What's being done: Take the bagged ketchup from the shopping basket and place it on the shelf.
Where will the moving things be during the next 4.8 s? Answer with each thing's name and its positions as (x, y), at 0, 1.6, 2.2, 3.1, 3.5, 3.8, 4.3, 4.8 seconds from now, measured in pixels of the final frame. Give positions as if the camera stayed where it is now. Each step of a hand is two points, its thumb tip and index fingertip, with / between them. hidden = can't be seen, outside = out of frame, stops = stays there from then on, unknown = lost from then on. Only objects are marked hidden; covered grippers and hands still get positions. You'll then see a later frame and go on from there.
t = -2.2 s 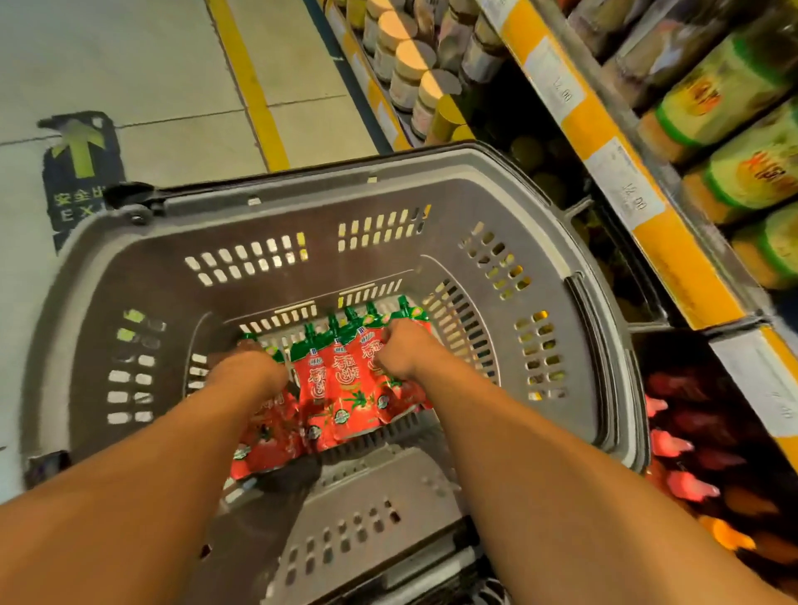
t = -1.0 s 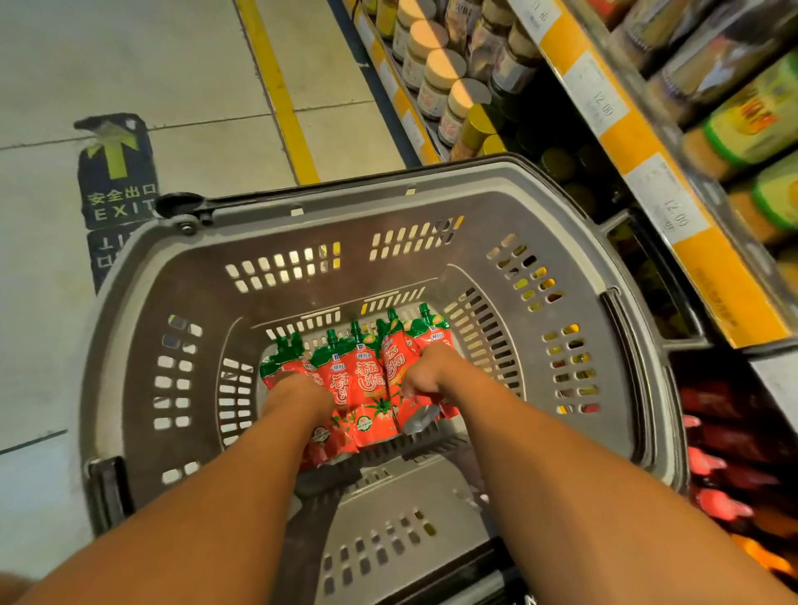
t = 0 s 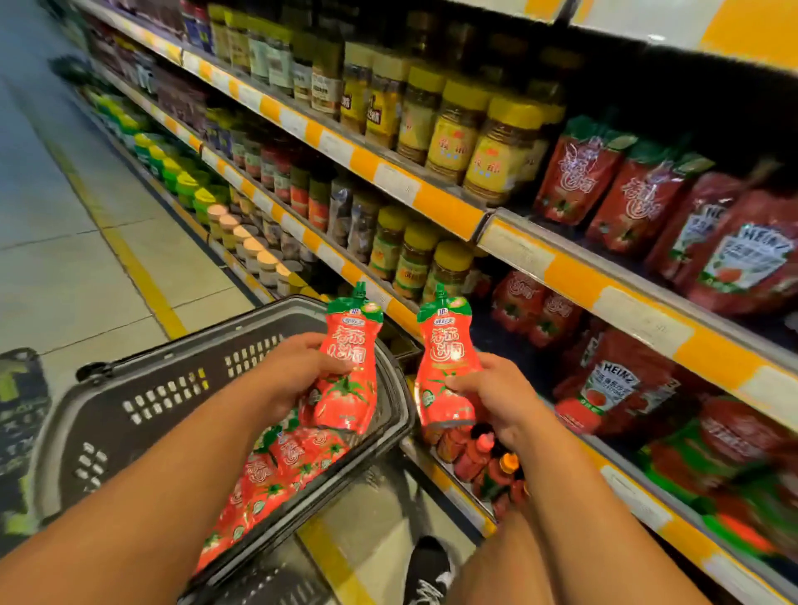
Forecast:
red ketchup pouch with green cap: (348, 368) (489, 305) (491, 304) (500, 306) stops
red ketchup pouch with green cap: (446, 364) (540, 328) (550, 325) stops
left hand: (352, 374)/(352, 355) (485, 312)/(467, 287) (474, 339)/(476, 331) (497, 341)/(481, 344) (502, 346)/(492, 342) (480, 339)/(480, 323) (323, 349)/(327, 318) (210, 399)/(203, 386)
right hand: (447, 391)/(445, 368) (534, 357)/(533, 349) (530, 351)/(559, 341) (517, 359)/(536, 338) (509, 356)/(531, 337) (497, 344)/(510, 331) (383, 347)/(389, 322) (277, 389)/(285, 364)

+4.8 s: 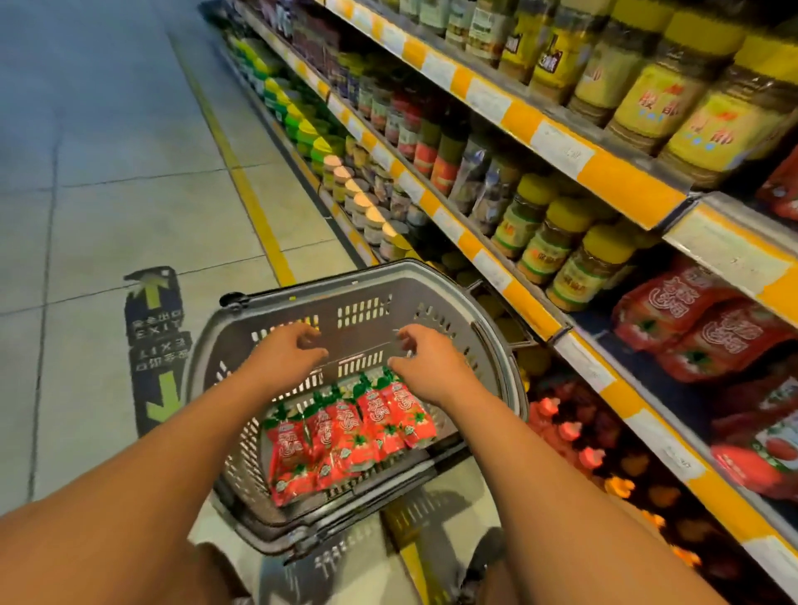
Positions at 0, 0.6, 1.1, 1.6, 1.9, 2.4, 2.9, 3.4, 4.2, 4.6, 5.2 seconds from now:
red ketchup pouch with green cap: (289, 457) (289, 457) (289, 457) (296, 440) (300, 442) (302, 441) (300, 434) (302, 420) (408, 405) (561, 379) (660, 351)
red ketchup pouch with green cap: (407, 409) (407, 409) (407, 409) (402, 402) (401, 405) (401, 417) (382, 430) (379, 407) (536, 376) (648, 385) (706, 389)
left hand: (326, 351)/(319, 336) (306, 393)/(300, 395) (298, 415)/(293, 426) (310, 447)/(290, 455) (307, 447)/(291, 454) (307, 450)/(289, 454) (304, 450)/(289, 450) (304, 431)/(293, 428) (399, 401)/(402, 395) (546, 365)/(535, 363) (643, 340)/(630, 329)
right hand: (392, 356)/(399, 331) (386, 388)/(390, 377) (393, 405)/(400, 406) (396, 425)/(403, 422) (386, 423)/(401, 417) (396, 424)/(404, 422) (371, 443)/(386, 439) (367, 410)/(385, 404) (530, 360)/(535, 376) (654, 387)/(653, 391) (728, 383)/(727, 392)

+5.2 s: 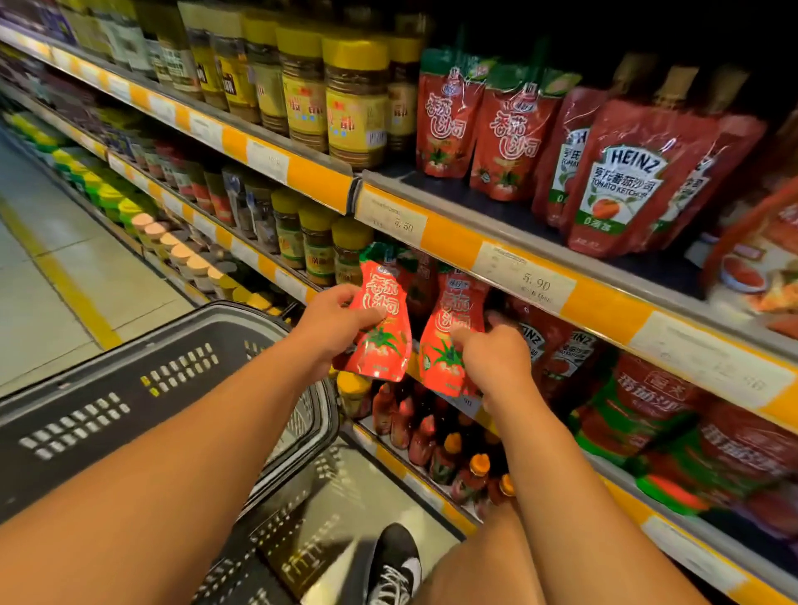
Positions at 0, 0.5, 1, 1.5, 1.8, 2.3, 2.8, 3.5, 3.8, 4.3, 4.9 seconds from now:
red ketchup pouch with green cap: (380, 318) (401, 286) (402, 282) (407, 283) (408, 282) (407, 282) (410, 278) (422, 273) stops
red ketchup pouch with green cap: (451, 334) (452, 303) (453, 309) (450, 306) (451, 306) (452, 304) (463, 299) (469, 295) stops
left hand: (384, 311)/(378, 304) (400, 286)/(395, 264) (389, 287)/(393, 260) (393, 292)/(390, 264) (396, 288)/(375, 266) (396, 322)/(402, 314) (407, 315)/(396, 323) (417, 307)/(423, 296) (421, 306)/(425, 292) (293, 326)/(300, 306) (112, 433)/(109, 429)
right hand: (453, 325)/(463, 331) (448, 305)/(473, 289) (468, 323)/(477, 302) (447, 335)/(440, 336) (449, 310)/(461, 318) (403, 344)/(418, 327) (416, 339)/(429, 322) (427, 342)/(439, 304) (421, 335)/(432, 312) (339, 333)/(339, 313) (193, 410)/(210, 391)

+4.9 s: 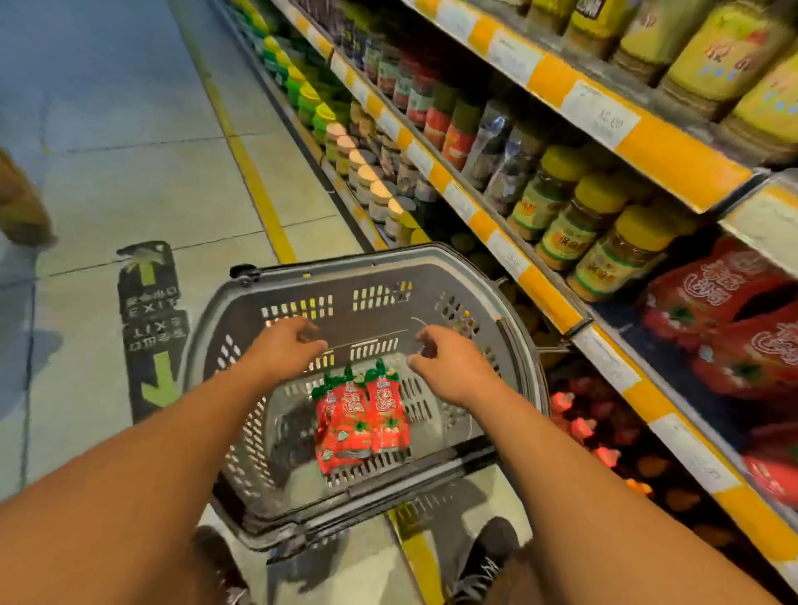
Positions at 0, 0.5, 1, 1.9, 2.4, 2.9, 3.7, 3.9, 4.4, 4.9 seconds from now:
red ketchup pouch with green cap: (329, 424) (329, 424) (328, 425) (336, 424) (347, 428) (332, 416) (373, 371) (391, 362) (506, 349) (626, 332)
red ketchup pouch with green cap: (387, 412) (387, 412) (386, 407) (391, 411) (390, 418) (395, 407) (454, 353) (493, 351) (621, 370) (689, 374)
left hand: (326, 343)/(318, 336) (332, 379)/(324, 379) (320, 410)/(315, 415) (337, 424)/(333, 433) (344, 429)/(345, 432) (325, 417)/(331, 424) (387, 364)/(379, 359) (404, 364)/(398, 356) (527, 359)/(522, 345) (650, 345)/(644, 320)
right hand: (409, 355)/(418, 338) (391, 391)/(403, 376) (381, 408)/(383, 399) (380, 422)/(388, 420) (394, 414)/(395, 413) (391, 393)/(394, 390) (448, 350)/(456, 355) (494, 356)/(503, 354) (644, 399)/(653, 389) (726, 386)/(731, 382)

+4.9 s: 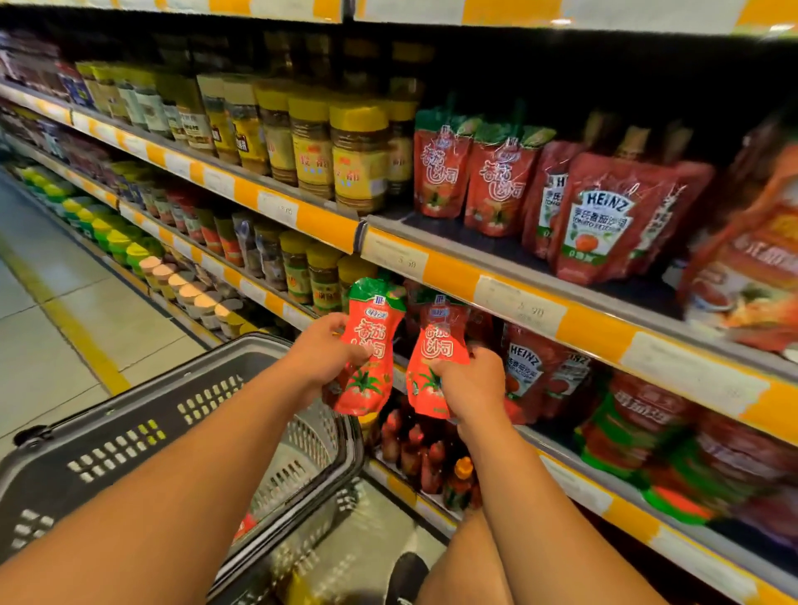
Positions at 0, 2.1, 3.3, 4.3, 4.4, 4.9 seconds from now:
red ketchup pouch with green cap: (369, 349) (409, 316) (414, 312) stops
red ketchup pouch with green cap: (436, 359) (457, 329) (461, 326) (472, 326) stops
left hand: (372, 354)/(365, 337) (404, 319)/(379, 294) (412, 352)/(403, 345) (230, 386)/(229, 368) (158, 403)/(154, 383) (57, 475)/(30, 435)
right hand: (425, 362)/(438, 356) (461, 344)/(475, 328) (437, 361)/(446, 351) (333, 384)/(327, 386) (300, 391)/(294, 396) (204, 481)/(198, 483)

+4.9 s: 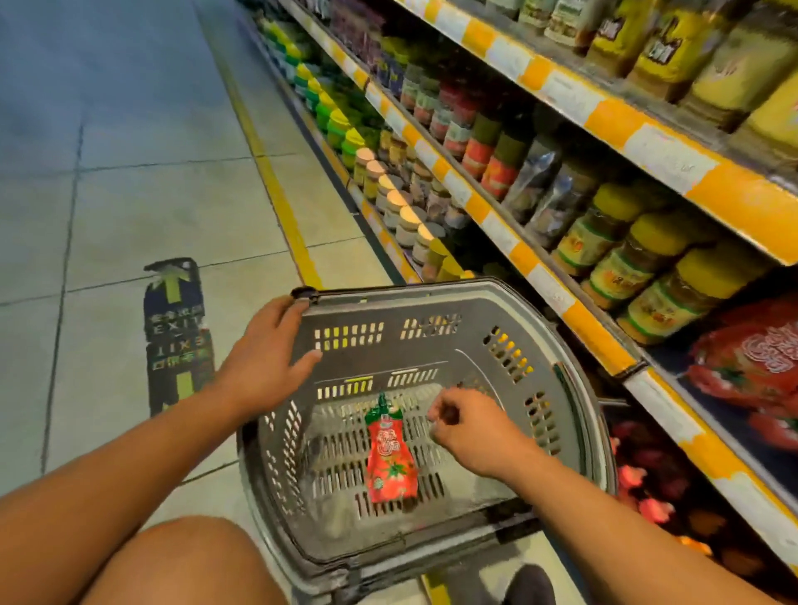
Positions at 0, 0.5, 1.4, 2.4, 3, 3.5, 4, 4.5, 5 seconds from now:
red ketchup pouch with green cap: (389, 455) (389, 455) (395, 451) (438, 400) (665, 399) outside outside outside outside
left hand: (319, 351)/(303, 301) (330, 347)/(309, 308) (331, 347)/(300, 298) (347, 348)/(315, 299) (407, 349)/(380, 301) (676, 444)/(689, 386) (661, 437)/(688, 389) (666, 441)/(697, 395) (665, 442)/(701, 392)
right hand: (440, 426)/(435, 426) (406, 439)/(407, 436) (395, 459)/(407, 440) (436, 406)/(438, 394) (653, 424)/(678, 389) (795, 475)/outside outside outside outside

